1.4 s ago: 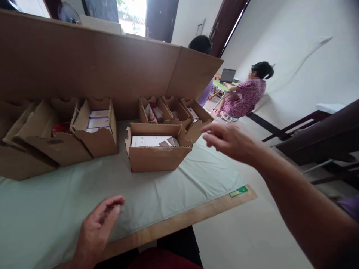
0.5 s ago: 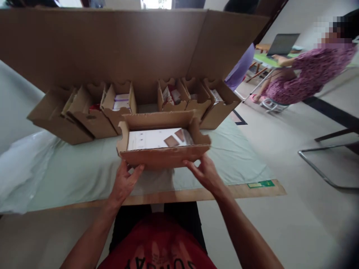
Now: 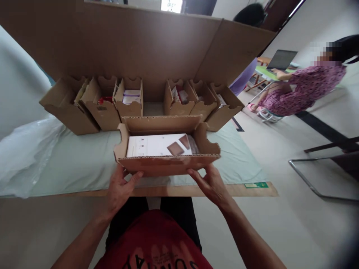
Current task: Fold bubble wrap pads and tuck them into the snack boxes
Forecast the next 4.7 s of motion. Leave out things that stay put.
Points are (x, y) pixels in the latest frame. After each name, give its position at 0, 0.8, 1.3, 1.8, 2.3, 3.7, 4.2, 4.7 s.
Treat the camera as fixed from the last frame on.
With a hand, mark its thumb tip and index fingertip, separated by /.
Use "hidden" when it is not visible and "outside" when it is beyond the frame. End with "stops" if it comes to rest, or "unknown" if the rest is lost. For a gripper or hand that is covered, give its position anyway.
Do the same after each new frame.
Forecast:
cardboard box with white snack carton: (164, 148) (156, 143) (154, 137) (160, 118) (158, 106) (156, 99) stops
cardboard box with purple-and-white packs: (130, 99) (130, 99) (130, 99) (130, 99) (130, 99) hidden (161, 150) (161, 154)
left hand: (141, 169)/(135, 157) (153, 189)/(141, 169) (151, 165)/(142, 156) (159, 146)/(145, 134) (162, 129)/(149, 120) (207, 172)/(213, 172) (134, 95)/(139, 103) (142, 93)/(150, 103)
right hand: (189, 166)/(191, 162) (174, 136)/(175, 124) (171, 144)/(167, 134) (173, 135)/(173, 126) (165, 147)/(167, 137) unknown

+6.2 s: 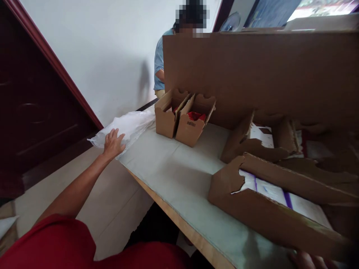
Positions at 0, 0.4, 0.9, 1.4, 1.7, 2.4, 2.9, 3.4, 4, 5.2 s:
small-bubble wrap sheet: hidden hidden (129, 130) (182, 176) (184, 189) (185, 195) (222, 216) (196, 239) (204, 224) (200, 217)
left hand: (123, 144)/(124, 136) (122, 141)/(125, 138) (123, 135)/(126, 135) (197, 199)/(202, 193) (174, 167)/(179, 163) (173, 162)/(179, 160) (196, 187)/(192, 184) (174, 218)/(172, 220) (179, 202)/(174, 206) (204, 240)/(214, 228)

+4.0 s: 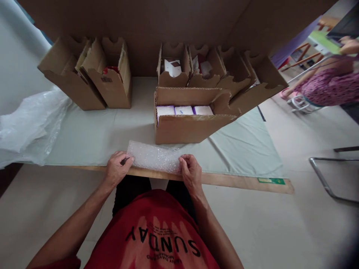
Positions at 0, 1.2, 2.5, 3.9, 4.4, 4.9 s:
small-bubble wrap sheet: (156, 158) (156, 156) (156, 156) (158, 162) (190, 124) (195, 106)
left hand: (132, 157)/(132, 162) (162, 167)/(166, 156) (160, 172)/(162, 158) (135, 155)/(130, 139) (142, 118)/(144, 118) (166, 101)/(171, 81)
right hand: (181, 158)/(180, 158) (178, 158)/(181, 151) (166, 173)/(167, 160) (183, 164)/(180, 165) (239, 121)/(242, 114) (228, 103)/(226, 105)

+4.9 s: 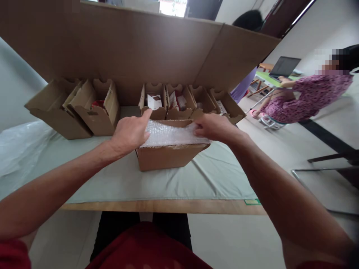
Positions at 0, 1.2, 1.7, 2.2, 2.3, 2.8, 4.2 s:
cardboard box with purple-and-white packs: (170, 146) (170, 146) (170, 145) (158, 151) (172, 148) (180, 161) (127, 123)
small-bubble wrap sheet: (171, 134) (172, 142) (168, 137) (158, 140) (171, 137) (179, 151) (128, 116)
left hand: (145, 132)/(149, 115) (163, 146)/(165, 147) (144, 165)/(134, 143) (136, 164)/(133, 147) (142, 161)/(137, 142) (147, 177)/(144, 156) (131, 152)/(108, 142)
right hand: (199, 131)/(198, 133) (189, 139)/(188, 136) (195, 157)/(199, 144) (176, 165)/(183, 156) (184, 163)/(192, 155) (195, 181)/(203, 171) (144, 146)/(143, 140)

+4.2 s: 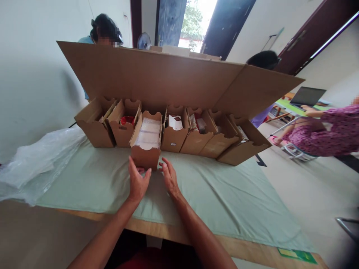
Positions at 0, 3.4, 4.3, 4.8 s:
cardboard box with purple-and-white packs: (148, 140) (152, 125) stops
cardboard box with red packets: (125, 122) hidden (205, 174) (197, 161)
small-bubble wrap sheet: (149, 133) (154, 116) stops
large-bubble wrap strip: hidden (28, 167) (109, 177) (133, 172)
left hand: (149, 168)/(130, 155) (9, 189)/(16, 176) (145, 188)/(146, 192) (158, 191)/(158, 195)

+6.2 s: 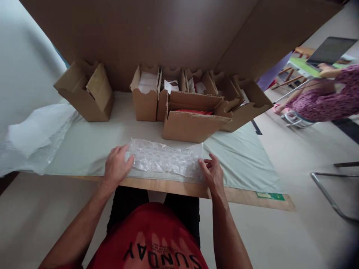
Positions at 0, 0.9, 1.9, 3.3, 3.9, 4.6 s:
large-bubble wrap strip: (165, 159) (153, 154) (154, 158) (165, 155) (170, 158) (171, 151)
left hand: (134, 157)/(134, 148) (160, 173)/(164, 173) unknown
right hand: (199, 159)/(207, 153) (165, 160)/(164, 151) (167, 155)/(167, 150) (171, 156)/(183, 143) (174, 160)/(186, 145) (178, 158)/(181, 146)

